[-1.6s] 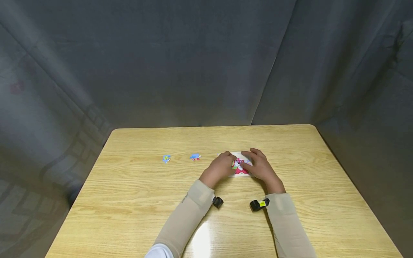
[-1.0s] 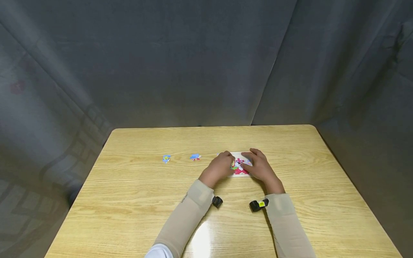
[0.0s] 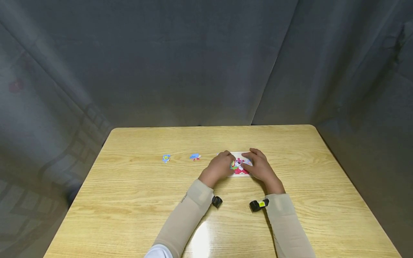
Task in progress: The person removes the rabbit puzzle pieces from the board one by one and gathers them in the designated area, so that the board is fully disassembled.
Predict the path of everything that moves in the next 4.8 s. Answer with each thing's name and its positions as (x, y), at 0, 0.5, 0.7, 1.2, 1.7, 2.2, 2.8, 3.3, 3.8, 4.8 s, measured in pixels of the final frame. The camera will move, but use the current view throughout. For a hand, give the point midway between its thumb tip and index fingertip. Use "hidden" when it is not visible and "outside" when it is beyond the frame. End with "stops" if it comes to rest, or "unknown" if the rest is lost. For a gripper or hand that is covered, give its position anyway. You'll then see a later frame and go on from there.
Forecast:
blue and white puzzle piece with rabbit ear: (233, 164) (234, 164) (234, 164) (233, 164) (233, 163) (233, 163) (229, 162) (199, 164) (170, 175) (165, 177)
left hand: (237, 167) (237, 166) (237, 165) (236, 164) (234, 163) (236, 163) (231, 162) (200, 165) (172, 176) (165, 179)

